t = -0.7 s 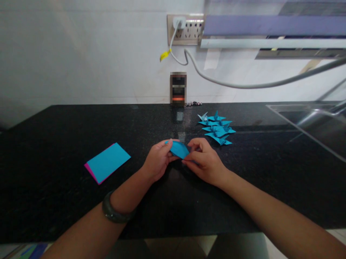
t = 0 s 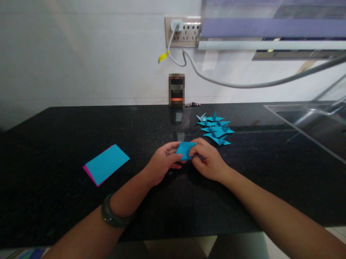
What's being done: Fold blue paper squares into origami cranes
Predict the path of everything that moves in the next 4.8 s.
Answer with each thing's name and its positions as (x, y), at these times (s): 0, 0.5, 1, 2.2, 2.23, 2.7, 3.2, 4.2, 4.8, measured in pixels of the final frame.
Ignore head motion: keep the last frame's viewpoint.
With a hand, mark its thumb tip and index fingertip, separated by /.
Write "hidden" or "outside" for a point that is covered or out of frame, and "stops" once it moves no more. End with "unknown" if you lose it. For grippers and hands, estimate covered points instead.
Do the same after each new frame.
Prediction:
partly folded blue origami paper: (185, 150) (181, 155) (178, 151) (183, 152) (183, 152) (184, 156) (182, 159) stops
left hand: (184, 154)/(183, 146) (185, 153)/(183, 155) (178, 149)/(178, 151) (178, 145)/(186, 151) (179, 145)/(186, 151) (184, 150)/(186, 146) (185, 152)/(186, 151) (187, 156)/(189, 157) (186, 156)/(189, 155)
right hand: (195, 157)/(190, 160) (185, 160)/(181, 145) (182, 155)/(183, 153) (187, 150)/(182, 150) (187, 151)/(181, 149) (186, 151)/(182, 147) (183, 155)/(185, 153) (190, 146)/(188, 147) (187, 150)/(184, 148)

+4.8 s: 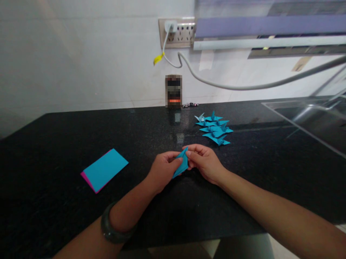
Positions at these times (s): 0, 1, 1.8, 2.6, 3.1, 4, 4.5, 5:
left hand: (186, 159)/(188, 158) (185, 161)/(188, 159) (182, 165)/(181, 147) (183, 157)/(180, 154) (182, 155)/(183, 159) (179, 149)/(184, 159) (183, 155)/(183, 167) (179, 153)/(180, 163)
right hand: (186, 152)/(183, 150) (185, 150)/(184, 156) (184, 158)/(186, 159) (182, 161)/(188, 162) (182, 162)/(188, 165) (182, 167)/(189, 168) (178, 166)/(181, 170) (177, 171)/(181, 174)

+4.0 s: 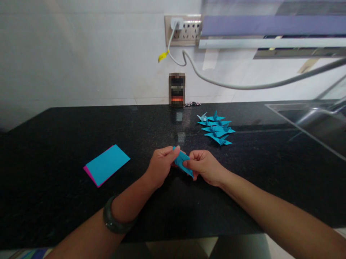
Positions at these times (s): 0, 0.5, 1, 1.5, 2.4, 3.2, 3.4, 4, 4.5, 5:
partly folded blue origami paper: (183, 161) (187, 163) (183, 159) (183, 159) (187, 160) (185, 154) (185, 150) stops
left hand: (181, 147)/(185, 157) (185, 153)/(184, 164) (181, 150)/(181, 160) (180, 150)/(181, 159) (181, 147)/(189, 148) (193, 160)/(193, 153) (189, 155)/(192, 150) (186, 151)/(193, 157) (189, 155)/(193, 157) (189, 154)/(193, 157)
right hand: (183, 164)/(190, 166) (180, 164)/(183, 167) (178, 169)/(183, 171) (182, 168)/(183, 173) (184, 165)/(182, 159) (191, 154)/(185, 148) (191, 152)/(187, 145) (193, 147)/(192, 151) (194, 147)/(186, 140) (193, 148)/(186, 141)

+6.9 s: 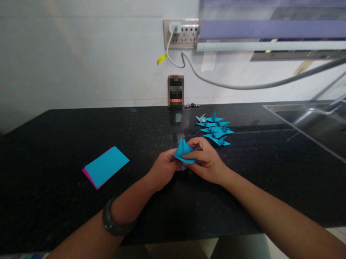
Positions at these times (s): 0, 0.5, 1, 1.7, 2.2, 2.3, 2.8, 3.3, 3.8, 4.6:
left hand: (190, 162)/(191, 157) (189, 159)/(190, 157) (190, 158)/(189, 161) (187, 155)/(191, 153) (185, 154)/(190, 152) (185, 154)/(190, 151) (189, 159)/(193, 155) (188, 158)/(191, 152) (180, 149)/(187, 153) (181, 148)/(187, 156)
right hand: (187, 162)/(182, 160) (188, 162)/(181, 158) (189, 154)/(187, 157) (188, 152)/(189, 148) (187, 156)/(189, 142) (186, 157)/(188, 144) (188, 157)/(190, 147) (187, 163)/(181, 161) (188, 163)/(180, 158) (184, 166)/(178, 159)

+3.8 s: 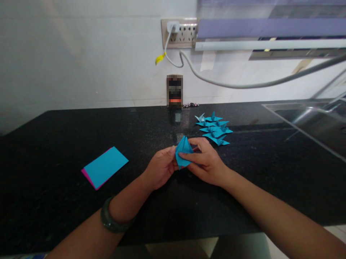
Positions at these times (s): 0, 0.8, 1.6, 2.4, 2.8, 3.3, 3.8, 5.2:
partly folded blue origami paper: (184, 153) (183, 153) (180, 156) (181, 159) (180, 157) (181, 158) (183, 164) (180, 153)
left hand: (179, 148)/(185, 152) (180, 147)/(186, 155) (181, 148)/(186, 152) (185, 154)/(185, 159) (182, 150)/(185, 152) (183, 152)/(187, 155) (186, 156)/(183, 157) (181, 153)/(182, 146)
right hand: (187, 163)/(179, 157) (183, 165)/(177, 159) (180, 174)/(175, 173) (184, 155)/(187, 156) (183, 153)/(187, 150) (180, 154)/(186, 161) (182, 158)/(189, 160) (183, 153)/(187, 159)

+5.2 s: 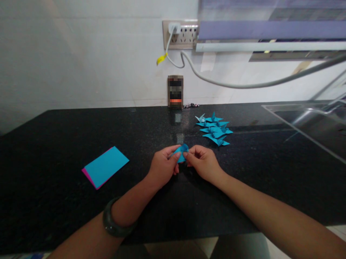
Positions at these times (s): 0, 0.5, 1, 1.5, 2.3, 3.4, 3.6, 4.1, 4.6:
partly folded blue origami paper: (181, 153) (181, 154) (186, 158) (186, 162) (184, 162) (186, 166) (186, 166) (186, 162) (186, 159)
left hand: (181, 153)/(183, 147) (183, 155)/(182, 149) (183, 148)/(185, 159) (185, 154)/(186, 160) (183, 154)/(183, 162) (187, 156)/(185, 164) (187, 157)/(185, 164) (190, 161)/(187, 159) (190, 162)/(185, 153)

